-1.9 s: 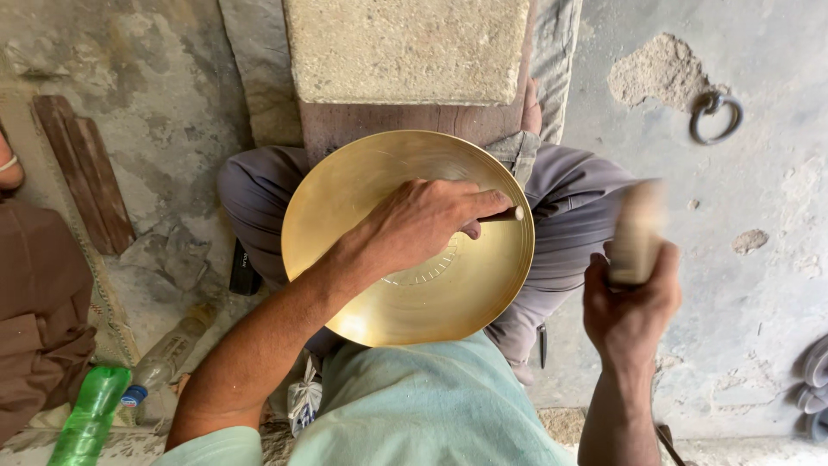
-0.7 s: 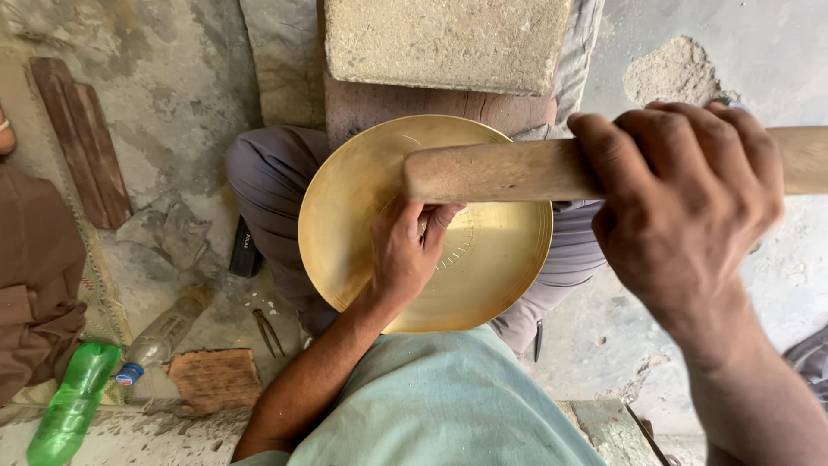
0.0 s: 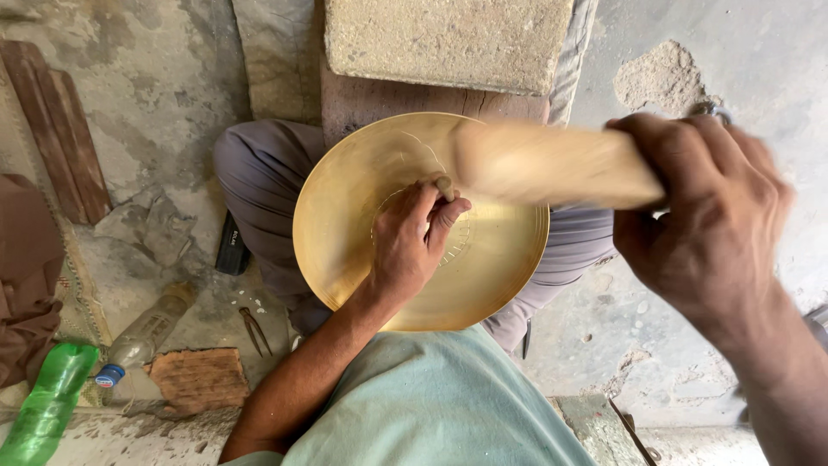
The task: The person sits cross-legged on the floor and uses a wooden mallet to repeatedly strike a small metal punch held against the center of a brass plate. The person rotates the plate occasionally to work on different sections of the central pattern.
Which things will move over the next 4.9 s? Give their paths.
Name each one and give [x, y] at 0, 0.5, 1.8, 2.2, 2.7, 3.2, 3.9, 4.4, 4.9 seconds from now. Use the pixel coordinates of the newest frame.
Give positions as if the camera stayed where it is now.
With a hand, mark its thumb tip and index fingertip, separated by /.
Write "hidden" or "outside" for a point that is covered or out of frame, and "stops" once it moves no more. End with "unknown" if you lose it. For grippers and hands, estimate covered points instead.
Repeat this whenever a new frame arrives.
wooden stick mallet: [618, 168] [644, 190] [648, 204] [648, 206] [644, 209] [645, 201] [631, 226] [628, 231] [656, 231]
small metal punch: [442, 192] [455, 203] hidden [469, 212] [468, 212] [471, 213] [478, 221] [484, 224] [490, 233]
left hand: [462, 204]/[449, 191] [470, 206]/[458, 190] [478, 217]/[464, 205] [480, 223]/[469, 201] [479, 227]/[471, 205] [482, 232]/[474, 207] [481, 238]/[482, 218] [485, 246]/[489, 218] [485, 252]/[496, 226]
right hand: [646, 159]/[636, 138] [643, 168]/[642, 154] [643, 195]/[632, 171] [632, 194]/[634, 171] [625, 201]/[628, 187] [628, 213]/[632, 189] [619, 219]/[627, 201] [622, 228]/[635, 210] [621, 246]/[633, 227]

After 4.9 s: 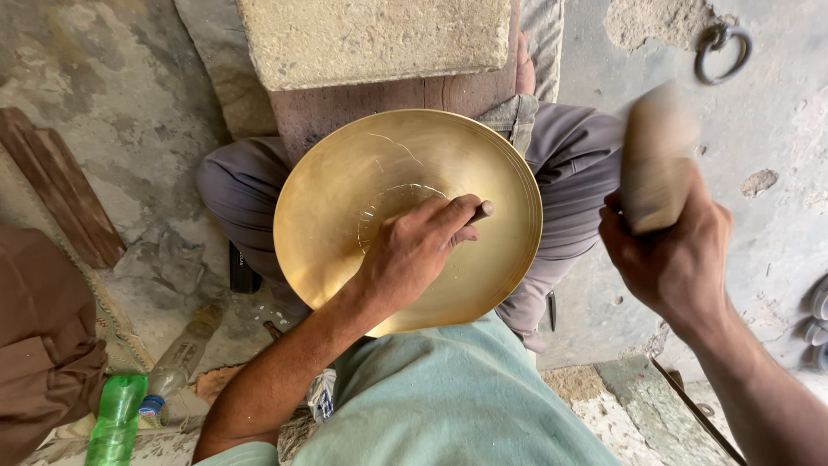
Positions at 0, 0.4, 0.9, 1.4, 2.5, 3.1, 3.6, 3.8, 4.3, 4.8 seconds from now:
wooden stick mallet: [653, 184] [653, 189] [615, 236] [597, 229] [660, 165] [575, 161] [544, 150] [572, 143] [579, 138] [633, 165]
small metal punch: [475, 215] [471, 219] [472, 225] [259, 152] [407, 180] [411, 183] [414, 186] [416, 187] [426, 186] [434, 193]
left hand: [474, 235]/[479, 208] [465, 240]/[473, 212] [466, 243]/[475, 217] [279, 171]/[256, 152] [423, 185]/[403, 158] [427, 190]/[414, 194] [432, 190]/[419, 188] [438, 192]/[424, 186] [444, 195]/[430, 192] [447, 197]/[435, 187]
right hand: [618, 205]/[627, 183] [616, 211]/[624, 186] [606, 228]/[617, 214] [554, 230]/[576, 223] [629, 216]/[659, 169] [564, 139]/[527, 112] [574, 135]/[551, 101] [586, 130]/[562, 100] [607, 128]/[589, 94] [607, 150]/[606, 127]

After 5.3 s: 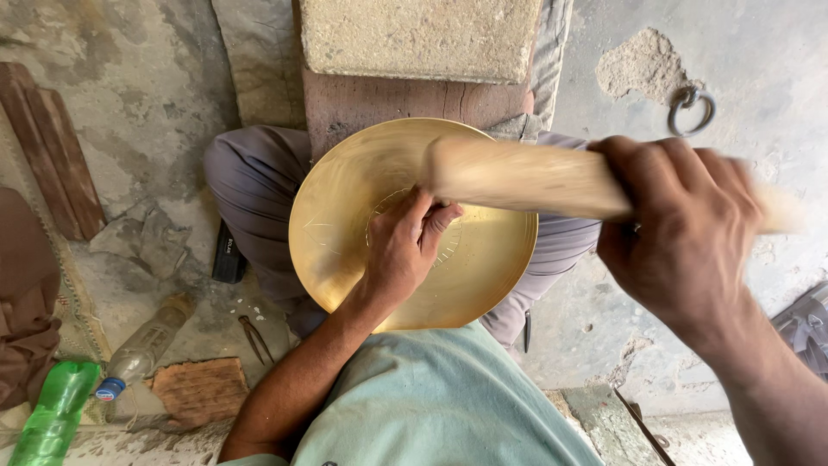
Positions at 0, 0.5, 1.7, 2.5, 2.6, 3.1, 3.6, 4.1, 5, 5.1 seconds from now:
wooden stick mallet: [611, 186] [607, 193] [611, 198] [634, 194] [620, 226] [634, 199] [607, 231] [638, 218] [597, 253] [650, 234]
small metal punch: [446, 198] [448, 199] [456, 211] [465, 217] [467, 224] [478, 224] [475, 230] [475, 233] [483, 246] [483, 245]
left hand: [460, 207]/[447, 196] [463, 210]/[451, 194] [470, 225]/[458, 204] [475, 234]/[472, 207] [475, 238]/[473, 209] [477, 242]/[480, 216] [476, 247]/[480, 222] [476, 251]/[482, 226] [467, 254]/[482, 237] [466, 251]/[485, 237]
right hand: [618, 182]/[607, 151] [623, 188]/[609, 159] [616, 205]/[615, 177] [605, 222]/[617, 194] [606, 221]/[614, 199] [603, 228]/[616, 199] [606, 233]/[616, 214] [591, 241]/[603, 226] [585, 244]/[589, 235] [581, 248]/[585, 238]

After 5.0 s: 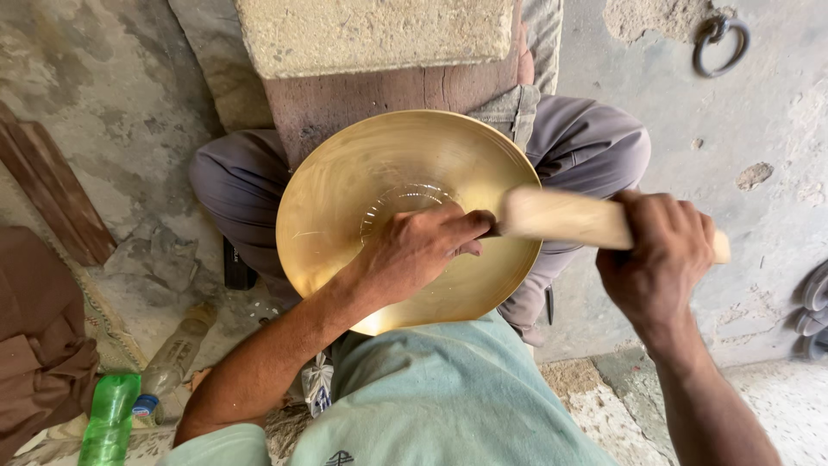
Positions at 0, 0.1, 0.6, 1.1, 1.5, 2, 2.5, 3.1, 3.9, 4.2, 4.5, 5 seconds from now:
round brass plate: [410, 223] [410, 223] [410, 223] [410, 223] [410, 223] [410, 223] [410, 223] [410, 223] [412, 203] [408, 224] stops
wooden stick mallet: [615, 225] [675, 200] [602, 241] [646, 239] [619, 255] [624, 252] [594, 268] [599, 232] [567, 241] [570, 238] [587, 232] [643, 134]
small metal punch: [486, 232] [486, 230] [484, 239] [489, 240] [488, 248] [492, 254] [486, 260] [322, 151] [321, 306] [377, 234] [433, 169] [442, 185]
left hand: [471, 241]/[485, 222] [470, 239]/[488, 223] [467, 242]/[490, 227] [471, 253]/[490, 233] [467, 255]/[483, 244] [467, 258]/[486, 249] [464, 265]/[487, 251] [360, 165]/[345, 141] [341, 310]/[331, 306] [392, 251]/[375, 235] [453, 174]/[436, 144] [455, 192]/[441, 176]
right hand: [600, 216]/[604, 206] [596, 222]/[601, 211] [591, 237]/[599, 222] [595, 242]/[598, 235] [593, 263]/[605, 239] [586, 261]/[595, 243] [585, 264]/[595, 248] [546, 238]/[577, 218] [527, 233]/[558, 206] [530, 231]/[559, 206] [543, 245]/[579, 209] [615, 161]/[656, 103]

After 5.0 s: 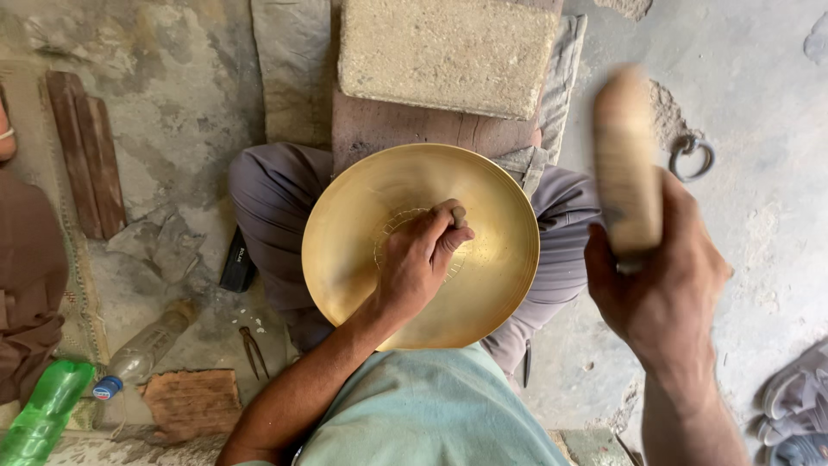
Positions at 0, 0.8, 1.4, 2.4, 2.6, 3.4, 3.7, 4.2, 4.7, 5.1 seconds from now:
wooden stick mallet: [630, 201] [638, 238] [629, 233] [640, 256] [636, 256] [620, 259] [643, 244] [608, 275] [604, 272] [604, 289]
small metal punch: [458, 221] [464, 227] [468, 230] [476, 238] [479, 235] [483, 247] [484, 249] [483, 258] [487, 260] [488, 264]
left hand: [469, 230]/[458, 213] [479, 237]/[465, 218] [482, 245]/[472, 223] [485, 254]/[477, 232] [484, 257]/[480, 230] [486, 265]/[488, 240] [484, 267]/[488, 245] [483, 273]/[491, 251] [482, 277]/[491, 253] [484, 284]/[490, 260]
right hand: [607, 220]/[642, 178] [628, 225]/[621, 200] [622, 231]/[619, 209] [627, 255]/[630, 218] [622, 252]/[629, 216] [615, 264]/[622, 240] [609, 270]/[617, 245] [598, 276]/[608, 255] [599, 281]/[605, 261] [593, 286]/[608, 266]

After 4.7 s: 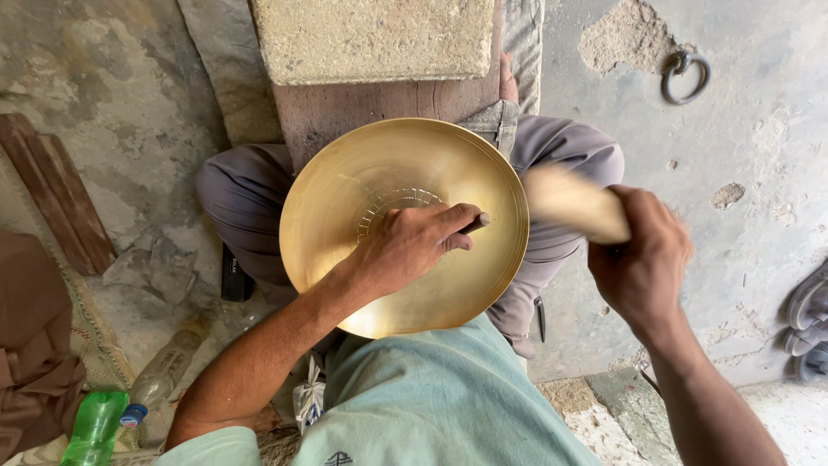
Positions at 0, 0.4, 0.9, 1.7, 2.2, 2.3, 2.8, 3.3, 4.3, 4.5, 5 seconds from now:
wooden stick mallet: [598, 215] [599, 233] [627, 216] [584, 254] [595, 255] [615, 253] [578, 269] [572, 236] [568, 238] [568, 236] [610, 205]
small metal punch: [472, 225] [473, 230] [473, 235] [472, 246] [477, 252] [479, 255] [477, 264] [293, 147] [299, 321] [329, 267] [429, 192]
left hand: [470, 244]/[475, 218] [472, 251]/[475, 225] [471, 254]/[474, 229] [467, 255]/[479, 237] [461, 255]/[482, 245] [462, 266]/[479, 248] [461, 273]/[478, 255] [313, 166]/[300, 139] [322, 320]/[312, 315] [357, 274]/[338, 256] [443, 196]/[429, 168]
right hand: [593, 225]/[597, 204] [587, 232]/[600, 209] [580, 240]/[588, 222] [578, 249]/[583, 237] [581, 254]/[588, 243] [575, 253]/[583, 242] [574, 261]/[583, 243] [533, 227]/[557, 216] [531, 228]/[557, 210] [531, 227]/[555, 210] [553, 226]/[595, 205]

